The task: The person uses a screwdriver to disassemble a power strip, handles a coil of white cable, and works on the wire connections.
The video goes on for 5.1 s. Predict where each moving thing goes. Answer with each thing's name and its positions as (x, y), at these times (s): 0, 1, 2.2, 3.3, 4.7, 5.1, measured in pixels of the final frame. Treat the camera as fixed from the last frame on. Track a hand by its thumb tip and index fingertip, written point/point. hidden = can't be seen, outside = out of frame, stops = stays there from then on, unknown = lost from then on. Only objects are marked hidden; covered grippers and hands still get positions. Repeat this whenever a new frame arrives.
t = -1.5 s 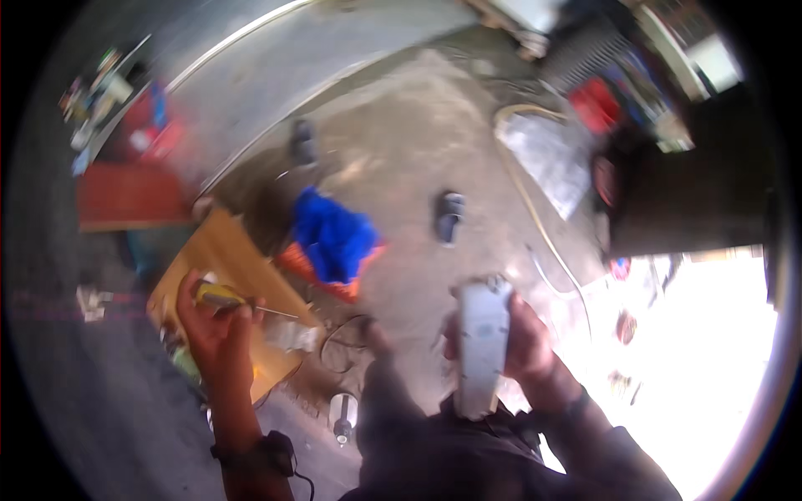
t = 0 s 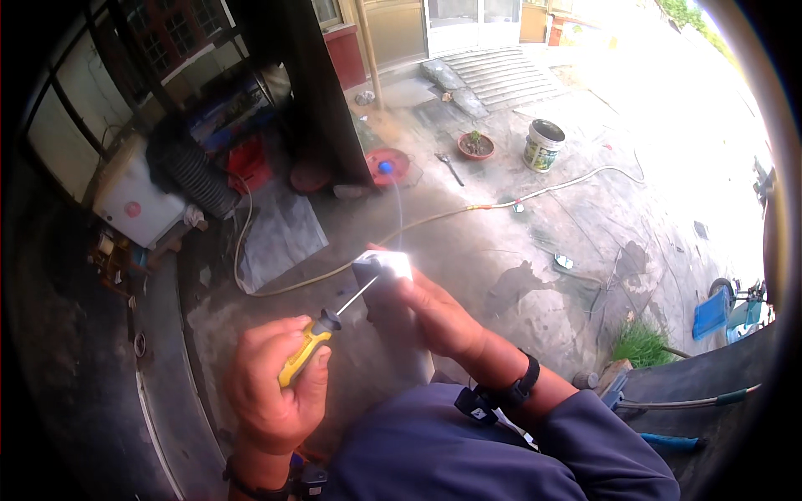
yellow-handled screwdriver: (321, 331) (305, 311) (489, 233) (613, 115) (614, 92) (562, 79)
white power strip: (399, 313) (389, 315) (529, 261) (620, 157) (632, 107) (609, 83)
left hand: (324, 346)/(296, 329) (314, 328)/(288, 306) (487, 239)/(472, 227) (607, 119)/(609, 107) (611, 89)/(610, 90) (566, 81)/(564, 80)
right hand: (402, 276)/(368, 250) (386, 279)/(371, 250) (533, 241)/(526, 223) (626, 148)/(623, 152) (632, 100)/(630, 103) (609, 77)/(605, 81)

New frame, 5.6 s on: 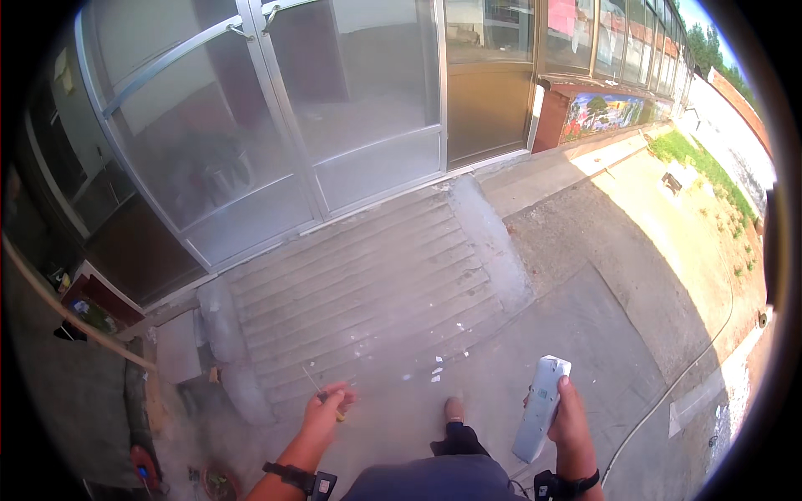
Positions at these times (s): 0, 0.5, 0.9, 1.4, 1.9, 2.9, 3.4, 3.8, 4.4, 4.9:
yellow-handled screwdriver: (326, 398) (276, 220) (267, 136) (260, 135) hidden hidden (173, 206) (179, 203) (198, 165) (212, 141)
white power strip: (540, 408) (457, 220) (413, 154) (402, 128) (344, 128) (212, 120) (225, 97) (237, 93) (257, 73) (290, 55)
aluminium screen door: (188, 132) (188, 132) (188, 132) (197, 124) (137, 227) (110, 276) (149, 226) (170, 223) (183, 203) hidden
left hand: (340, 390)/(344, 383) (282, 210)/(277, 204) (274, 125)/(264, 128) (267, 126)/(257, 126) (231, 233)/(215, 246) (182, 292)/(184, 305) (180, 201)/(180, 208) (188, 199)/(188, 205) (190, 178)/(190, 180) (219, 138)/(219, 142)
right hand: (568, 372)/(544, 367) (456, 194)/(447, 211) (416, 132)/(410, 156) (399, 113)/(395, 134) (333, 118)/(333, 135) (208, 110)/(205, 127) (230, 85)/(224, 99) (245, 80)/(240, 92) (267, 58)/(265, 66) (301, 41)/(298, 48)

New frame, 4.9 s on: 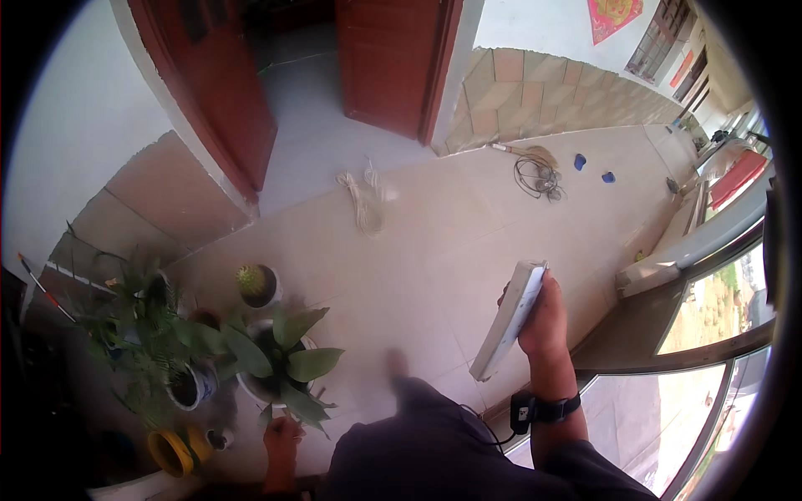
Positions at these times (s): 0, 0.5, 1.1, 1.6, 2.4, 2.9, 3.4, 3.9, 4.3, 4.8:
yellow-handled screwdriver: (276, 425) (271, 325) (260, 203) (235, 156) (243, 116) (248, 98) (240, 96) hidden hidden hidden
white power strip: (508, 321) (489, 179) (443, 85) (379, 53) (347, 27) (338, 11) (318, 7) (298, 3) (294, 2) outside
left hand: (288, 419)/(287, 416) (285, 317)/(284, 318) (273, 197)/(271, 203) (248, 154)/(247, 158) (240, 119)/(241, 123) (255, 96)/(256, 100) (248, 93)/(249, 98) (243, 91)/(241, 96) (256, 90)/(253, 98) (264, 81)/(262, 89)
right hand: (549, 269)/(520, 268) (520, 140)/(496, 143) (467, 60)/(450, 63) (403, 30)/(390, 36) (366, 10)/(355, 17) outside/(345, 3) outside/(323, 1) outside outside outside

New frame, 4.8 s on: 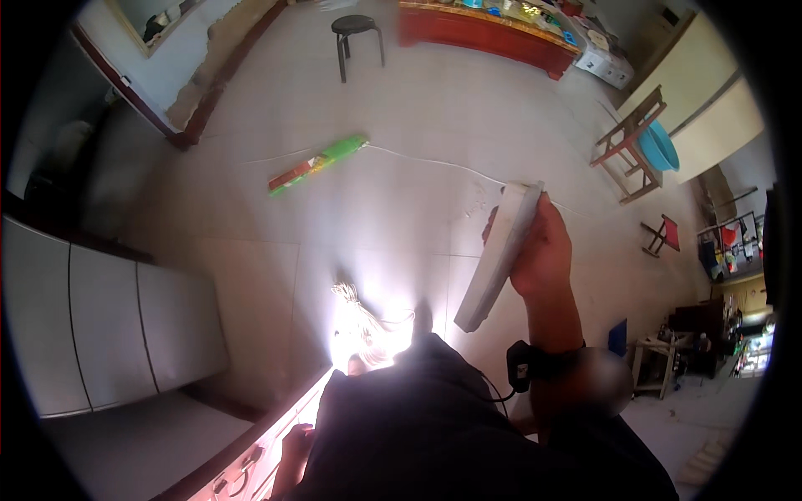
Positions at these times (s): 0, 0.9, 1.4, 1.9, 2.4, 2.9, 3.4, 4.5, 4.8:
yellow-handled screwdriver: hidden hidden hidden hidden hidden hidden (538, 420) (525, 407) (531, 397)
white power strip: (499, 257) (380, 146) (275, 199) (266, 230) (274, 231) (305, 283) (324, 337) (359, 349) (359, 349)
red wooden door with glass panes: (244, 470) (244, 470) (244, 470) (244, 470) (151, 376) (169, 390) (194, 463) outside outside
red wooden door with glass panes: outside outside outside outside (663, 465) (663, 462) outside (613, 492) (619, 476)
left hand: (314, 429)/(309, 425) (338, 398)/(337, 395) (477, 407)/(474, 411) (587, 387)/(584, 389) (634, 397)/(622, 411) (627, 399)/(615, 411) (520, 430)/(508, 435) (510, 428)/(499, 426) (513, 421)/(504, 419)
right hand: (543, 195)/(506, 188) (378, 75)/(344, 98) (213, 153)/(218, 193) (167, 213)/(180, 263) (210, 248)/(228, 270) (254, 283)/(273, 310) (313, 403)/(311, 415) (370, 420)/(363, 435) (369, 415)/(370, 435)

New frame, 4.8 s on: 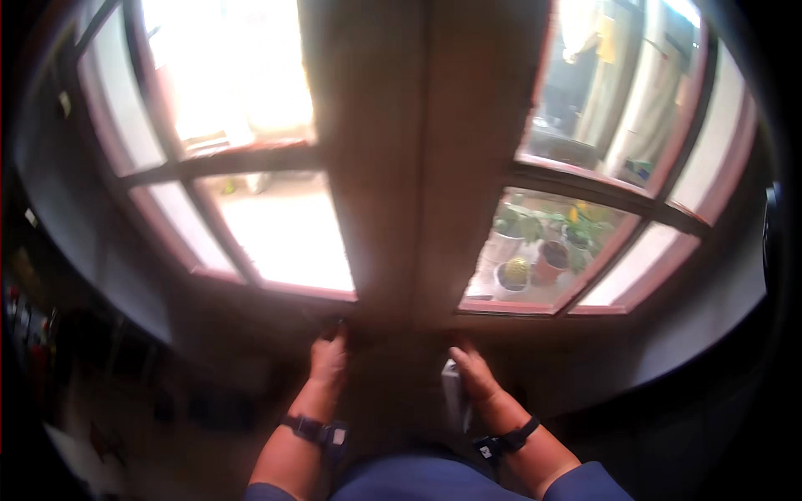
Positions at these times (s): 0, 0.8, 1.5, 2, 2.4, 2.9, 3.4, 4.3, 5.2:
yellow-handled screwdriver: (328, 333) outside outside outside outside hidden hidden hidden hidden
white power strip: (455, 395) (444, 432) (222, 465) (143, 434) (128, 438) (118, 437) (99, 419) (77, 396) (65, 398)
red wooden door with glass panes: (551, 244) (540, 300) hidden hidden hidden hidden hidden hidden hidden
red wooden door with glass panes: (276, 225) (457, 421) stops
left hand: (347, 320)/(351, 323) outside outside outside outside outside (102, 483)/(107, 487) (71, 431)/(74, 434) (62, 378)/(66, 380)
right hand: (453, 347)/(451, 330) (411, 390)/(409, 397) (180, 444)/(198, 446) (120, 431)/(134, 438) (118, 450)/(128, 449) (113, 454)/(127, 454) (94, 433)/(107, 436) (70, 395)/(82, 401) (60, 381)/(70, 395)

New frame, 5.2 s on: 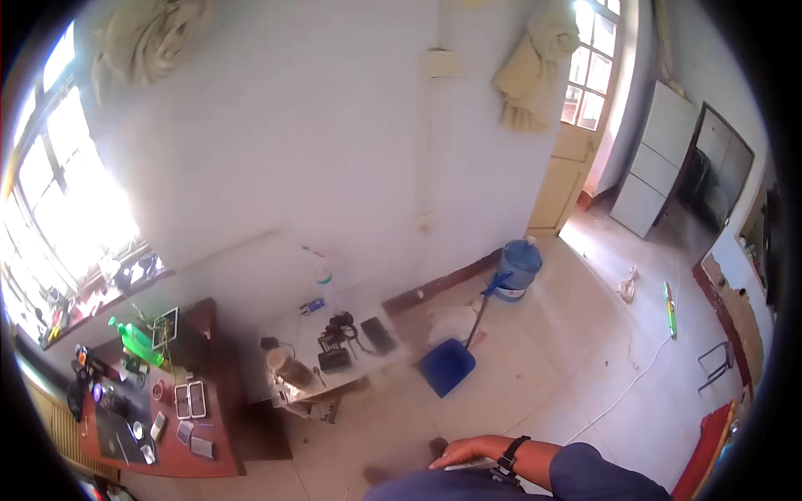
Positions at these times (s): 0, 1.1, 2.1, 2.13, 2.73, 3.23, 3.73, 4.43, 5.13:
yellow-handled screwdriver: hidden hidden hidden hidden hidden (504, 383) (514, 386) (513, 366) (513, 364)
white power strip: (469, 466) (476, 374) hidden hidden hidden (519, 384) (531, 389) (533, 370) (531, 369)
white plug with cord: (420, 294) (420, 294) (418, 295) (417, 296) (439, 301) (427, 240) (418, 233) stops
left hand: outside (449, 349)/(456, 353) (420, 307)/(416, 301) (420, 307)/(416, 301) (437, 307)/(438, 300) (426, 243)/(422, 245) (417, 235)/(417, 240) (420, 229)/(422, 234) (422, 241)/(419, 238)
right hand: (430, 466)/(445, 466) (456, 357)/(442, 370) (522, 387)/(515, 403) (520, 387)/(513, 404) (511, 391)/(505, 409) (511, 377)/(505, 393) (521, 381)/(515, 396) (520, 362)/(516, 377) (520, 359)/(515, 374)

